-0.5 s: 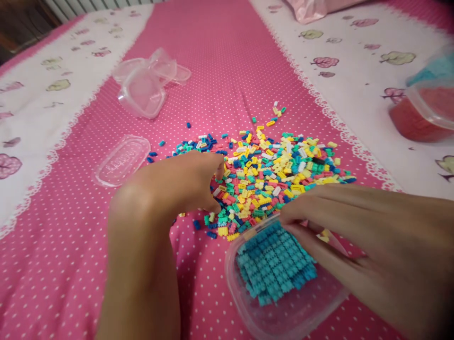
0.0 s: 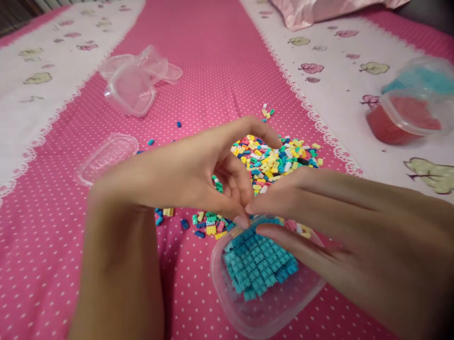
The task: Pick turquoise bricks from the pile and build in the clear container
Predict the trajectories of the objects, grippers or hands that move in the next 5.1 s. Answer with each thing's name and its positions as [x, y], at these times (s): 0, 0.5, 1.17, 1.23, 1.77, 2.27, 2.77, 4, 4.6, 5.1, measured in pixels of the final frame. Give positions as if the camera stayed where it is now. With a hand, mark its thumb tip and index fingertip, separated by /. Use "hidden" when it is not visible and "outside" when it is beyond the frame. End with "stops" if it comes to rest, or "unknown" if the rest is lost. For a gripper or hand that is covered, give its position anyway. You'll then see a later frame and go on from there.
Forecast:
small turquoise brick: hidden hidden hidden hidden hidden hidden hidden hidden [256, 233] [281, 231]
left hand: [253, 212]/[273, 152] [258, 203]/[278, 146] [251, 196]/[262, 153] [251, 196]/[262, 153] [245, 193]/[258, 155] [244, 193]/[257, 154] [217, 200]/[225, 190] [198, 229]/[203, 225] [245, 240]/[251, 244] [281, 229]/[277, 234]
right hand: [271, 205]/[250, 210] [301, 221]/[277, 225] [292, 236]/[276, 251] [293, 236]/[275, 250] [292, 235]/[272, 248] [293, 233]/[273, 250] [289, 222]/[283, 221] [318, 240]/[305, 217] [278, 223]/[263, 222] [297, 226]/[307, 242]

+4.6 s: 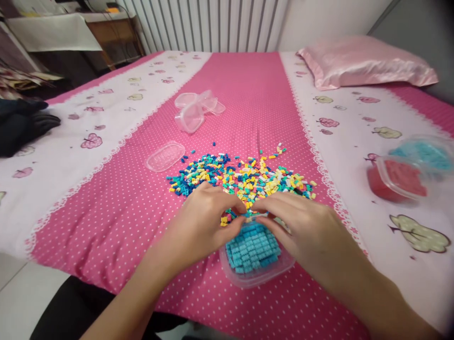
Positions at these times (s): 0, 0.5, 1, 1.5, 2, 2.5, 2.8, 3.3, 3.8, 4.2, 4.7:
small turquoise brick: [248, 215] [264, 222] [248, 230] [233, 238] [233, 239] hidden hidden hidden hidden hidden hidden
left hand: [241, 216]/[244, 220] [265, 221]/[262, 225] [219, 257]/[230, 246] [233, 271]/[233, 245] [244, 280]/[234, 249] [242, 270]/[232, 243] [247, 269]/[237, 242] [265, 269]/[255, 242] [280, 255]/[267, 231] [277, 255]/[266, 232] [280, 258]/[273, 237]
right hand: [262, 213]/[254, 211] [274, 220]/[277, 230] [256, 236]/[257, 244] [242, 244]/[243, 251] [241, 249]/[242, 252] [267, 232]/[265, 236] [264, 239]/[263, 248] [294, 228]/[292, 241] [291, 229]/[286, 240] [290, 233]/[286, 243] [295, 235]/[287, 244]

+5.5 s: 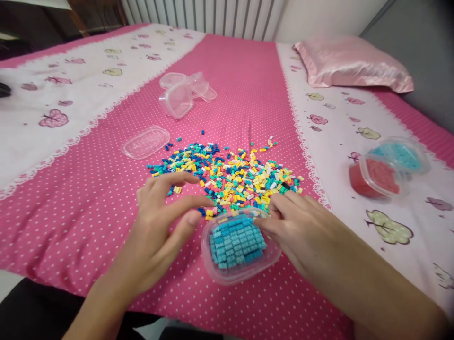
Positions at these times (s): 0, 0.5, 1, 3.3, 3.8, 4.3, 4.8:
left hand: [197, 211]/[213, 207] [238, 142]/[241, 146] [240, 156]/[240, 161] [239, 165]/[245, 170] [237, 163]/[243, 169] [237, 164]/[242, 171] [235, 169]/[241, 173]
right hand: [274, 229]/[269, 237] [264, 169]/[255, 166] [248, 179]/[244, 181] [241, 248]/[229, 240] [242, 247]/[232, 240] [239, 250]/[230, 242] [252, 200]/[258, 196]

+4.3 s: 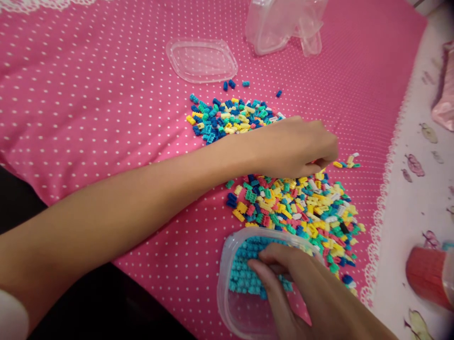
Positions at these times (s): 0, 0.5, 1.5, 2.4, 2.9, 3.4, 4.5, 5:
left hand: [317, 162]/[311, 173] [306, 167]/[307, 176] [284, 194]/[278, 184] [272, 188]/[273, 189] [274, 187]/[275, 195] [272, 189]/[278, 195] [274, 186]/[276, 195] [278, 187]/[278, 194]
right hand: [258, 270]/[253, 255] [331, 234]/[339, 232] [296, 198]/[292, 199] [340, 217]/[339, 212] unknown

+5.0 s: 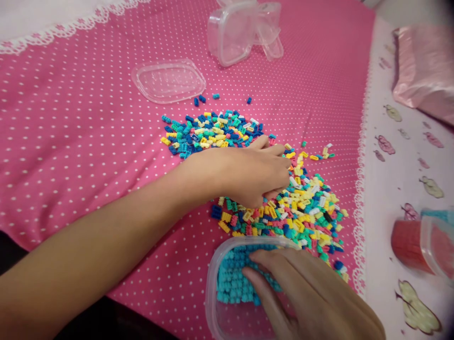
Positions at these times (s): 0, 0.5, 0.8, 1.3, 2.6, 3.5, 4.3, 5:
small turquoise brick: hidden hidden hidden hidden [291, 213] [263, 263] hidden hidden
left hand: [260, 192]/[262, 198] [258, 191]/[262, 199] [258, 191]/[262, 200] [261, 191]/[262, 198] [278, 211]/[273, 214] [274, 206]/[279, 216] [272, 204]/[277, 213] [271, 203]/[276, 213]
right hand: [256, 265]/[250, 261] [256, 267]/[250, 262] [261, 268]/[258, 256] [262, 267]/[256, 260] [303, 223]/[301, 216] [278, 257]/[274, 270] [275, 265]/[272, 263] [252, 254]/[251, 264]

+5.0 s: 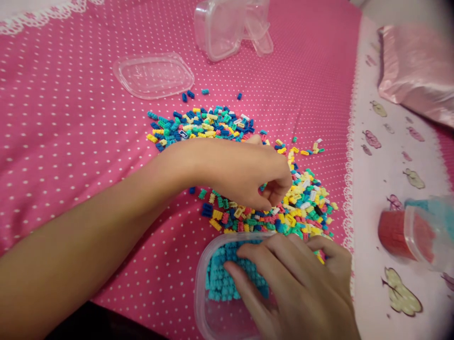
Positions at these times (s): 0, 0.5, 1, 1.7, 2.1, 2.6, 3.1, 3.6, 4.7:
left hand: [261, 200]/[267, 210] [262, 200]/[267, 209] [260, 200]/[267, 209] [260, 200]/[266, 209] [260, 198]/[265, 208] [244, 154]/[249, 159] [211, 180]/[219, 191] [239, 181]/[240, 186] [286, 249]/[290, 236]
right hand: [243, 252]/[242, 261] [254, 259]/[254, 251] [251, 256]/[253, 254] [241, 258]/[244, 249] [236, 253]/[241, 254] [278, 227]/[281, 226] [291, 185]/[285, 184] [298, 182]/[288, 181] [304, 255]/[294, 278]

